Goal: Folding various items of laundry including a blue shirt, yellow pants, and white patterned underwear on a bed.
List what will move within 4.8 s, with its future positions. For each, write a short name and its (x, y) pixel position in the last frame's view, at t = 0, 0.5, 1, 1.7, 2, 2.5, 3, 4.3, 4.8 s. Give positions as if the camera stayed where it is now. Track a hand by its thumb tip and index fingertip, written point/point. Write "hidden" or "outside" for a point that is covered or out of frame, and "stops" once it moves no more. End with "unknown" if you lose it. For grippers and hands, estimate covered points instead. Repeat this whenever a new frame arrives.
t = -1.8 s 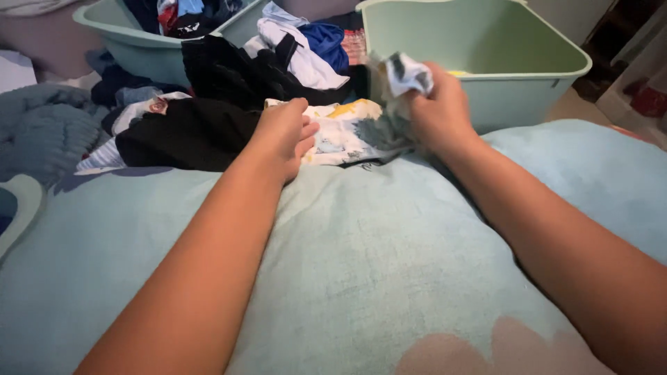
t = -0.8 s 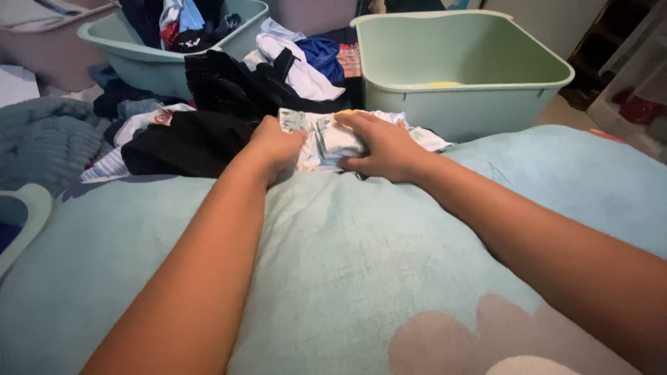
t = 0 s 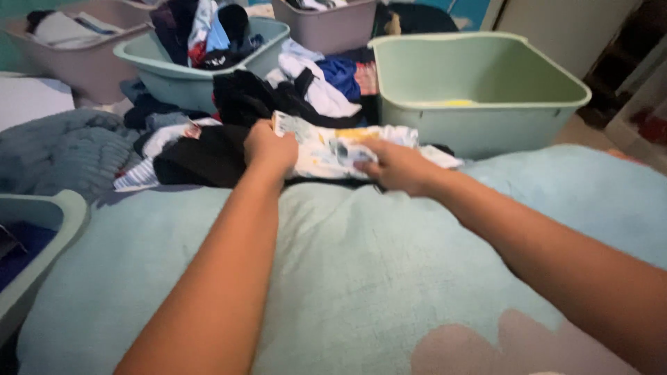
white garment with yellow and gray print: (333, 149) (339, 151) (339, 149) (338, 153) (339, 150) (337, 152) (337, 151) (348, 143) (346, 145)
left hand: (291, 133)/(279, 128) (312, 152)/(287, 150) (312, 152)/(286, 141) (302, 134)/(280, 146) (302, 135)/(286, 145) (303, 139)/(281, 142) (304, 140)/(282, 134) (266, 119)/(262, 124) (267, 122)/(265, 127)
right hand: (357, 167)/(352, 148) (363, 169)/(358, 143) (364, 170)/(363, 139) (364, 172)/(363, 141) (364, 171)/(364, 139) (364, 176)/(360, 146) (361, 173)/(360, 129) (425, 102)/(418, 104) (374, 164)/(371, 142)

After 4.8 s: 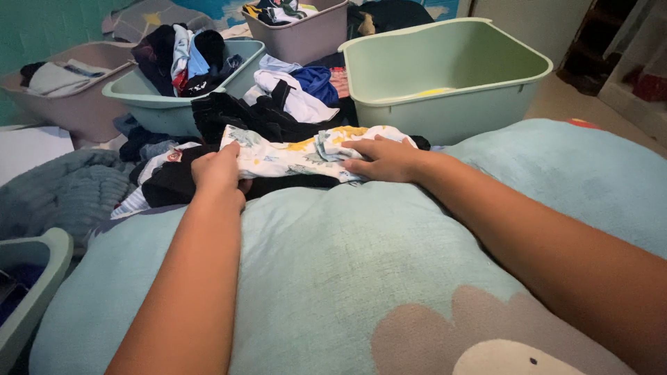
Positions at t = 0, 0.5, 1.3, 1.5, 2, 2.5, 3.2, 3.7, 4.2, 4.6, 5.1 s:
white garment with yellow and gray print: (318, 153) (320, 153) (316, 149) (313, 150) (312, 155) (317, 154) (349, 135) (347, 138) (343, 103) (357, 32) outside
left hand: (238, 142)/(237, 147) (235, 141)/(239, 146) (244, 144)/(243, 146) (247, 138)/(246, 142) (255, 151)/(225, 146) (285, 113)/(245, 82) (378, 124)/(365, 104) (337, 120)/(316, 106) (348, 101)/(345, 104) (345, 74)/(367, 81) (359, 69)/(372, 73)
right hand: (346, 168)/(343, 147) (341, 174)/(338, 154) (337, 164)/(340, 148) (337, 164)/(342, 149) (340, 171)/(343, 150) (342, 171)/(343, 150) (359, 150)/(351, 152) (357, 157)/(353, 151) (350, 127)/(350, 96) (407, 63)/(376, 62) (436, 4)/(395, 25)

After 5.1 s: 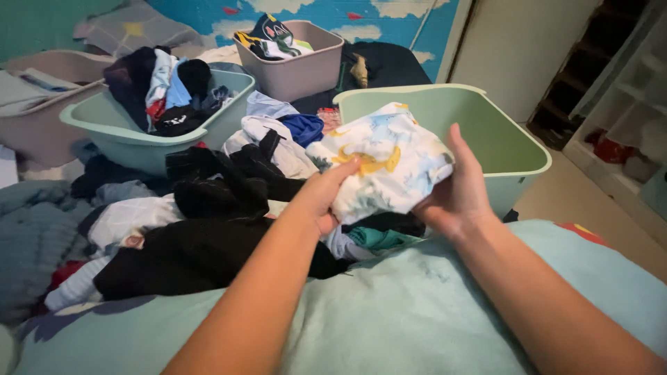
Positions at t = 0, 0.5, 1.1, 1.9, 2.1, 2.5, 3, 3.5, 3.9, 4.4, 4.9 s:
white garment with yellow and gray print: (384, 162) (399, 102) (400, 155) (400, 167) (401, 178) stops
white pants with blue animal print: (340, 244) (340, 244) (340, 244) (340, 244) (340, 244) (340, 244) (337, 229) (335, 222) (335, 238) (342, 232) (355, 209)
left hand: (358, 160)/(370, 162) (380, 103)/(393, 110) (376, 166)/(358, 136) (401, 193)/(389, 190) (401, 179)/(398, 171) (372, 197)/(370, 171) (335, 218)/(323, 215) (319, 181)/(328, 205) (326, 188)/(341, 209) (231, 182)/(227, 170) (274, 211)/(259, 172)
right hand: (455, 124)/(403, 126) (439, 109)/(453, 83) (424, 170)/(413, 168) (413, 190)/(428, 197) (426, 195)/(416, 185) (393, 175)/(397, 159) (356, 229)/(350, 201) (338, 234)/(344, 212) (349, 221)/(350, 225) (409, 183)/(414, 184) (450, 180)/(434, 174)

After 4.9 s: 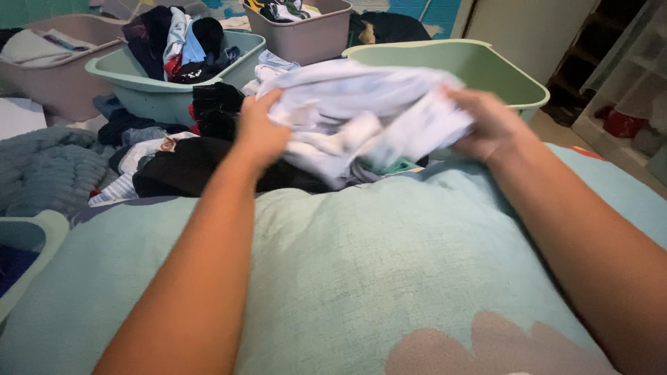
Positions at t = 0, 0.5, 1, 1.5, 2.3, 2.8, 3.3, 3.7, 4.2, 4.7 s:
white pants with blue animal print: (360, 115) (385, 114) (352, 120) (352, 126) (362, 113) (363, 50) (342, 126) (336, 125) (333, 125) (343, 124)
left hand: (287, 127)/(273, 91) (377, 96)/(361, 86) (312, 86)/(330, 103) (314, 77)/(343, 87) (293, 88)/(287, 88) outside (284, 128)/(294, 123) (300, 179)/(302, 174) (299, 178)/(305, 166) (278, 147)/(286, 132)
right hand: (445, 87)/(432, 87) (464, 60)/(417, 61) (402, 101)/(387, 98) (443, 66)/(446, 85) (443, 75)/(438, 78) outside (421, 151)/(411, 132) (396, 158)/(401, 142) (394, 163)/(387, 142) (406, 159)/(408, 141)

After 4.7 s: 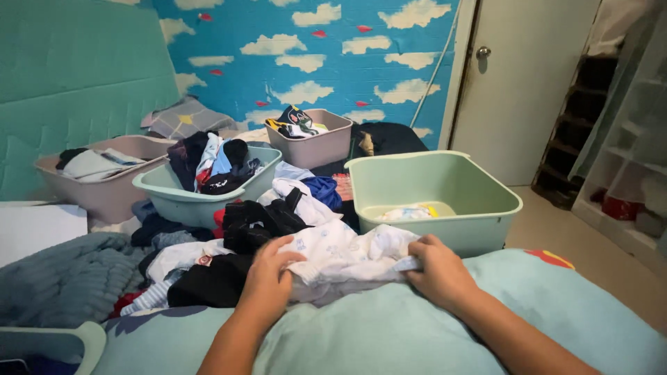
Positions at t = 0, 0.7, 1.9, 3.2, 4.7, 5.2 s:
white pants with blue animal print: (344, 258) (339, 259) (347, 211) (344, 224) (339, 232) (344, 219)
left hand: (291, 271)/(298, 258) (295, 219)/(270, 237) (261, 162)/(283, 165) (293, 176)/(271, 181) (251, 154)/(263, 150) (251, 155)/(264, 147)
right hand: (406, 277)/(406, 259) (420, 250)/(421, 252) (421, 147)/(419, 128) (419, 168)/(425, 161) (418, 216)/(409, 201) (433, 142)/(432, 126)

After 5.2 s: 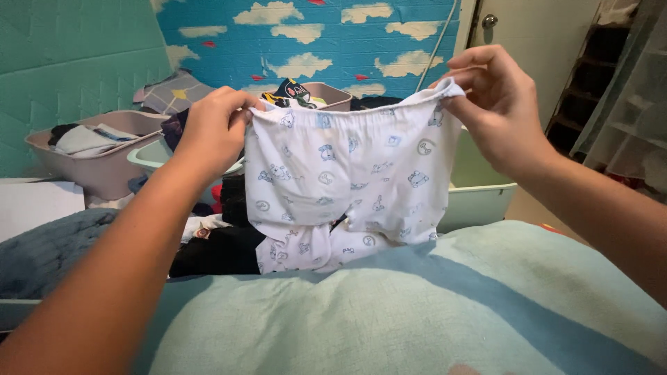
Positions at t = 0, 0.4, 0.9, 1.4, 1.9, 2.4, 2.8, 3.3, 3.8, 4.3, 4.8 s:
white pants with blue animal print: (346, 182) (343, 188) (346, 188) (353, 183) (350, 176) (355, 177) (358, 175) (350, 186) (358, 185) (368, 195) (374, 189)
left hand: (247, 113)/(261, 105) (237, 115)/(249, 119) (250, 115)/(250, 123) (286, 122)/(266, 125) (275, 109)/(268, 110) (286, 96)/(292, 108) (291, 102)/(301, 101) (274, 104)/(288, 107) (333, 106)/(327, 109) (326, 170)/(353, 162) (339, 124)/(358, 136)
right hand: (444, 99)/(444, 80) (444, 118)/(428, 125) (443, 147)/(450, 138) (440, 117)/(456, 110) (430, 105)/(433, 103) (443, 94)/(439, 96) (424, 112)/(420, 93) (416, 136)/(380, 138) (408, 133)/(385, 130) (398, 126)/(374, 118) (380, 126)/(380, 116)

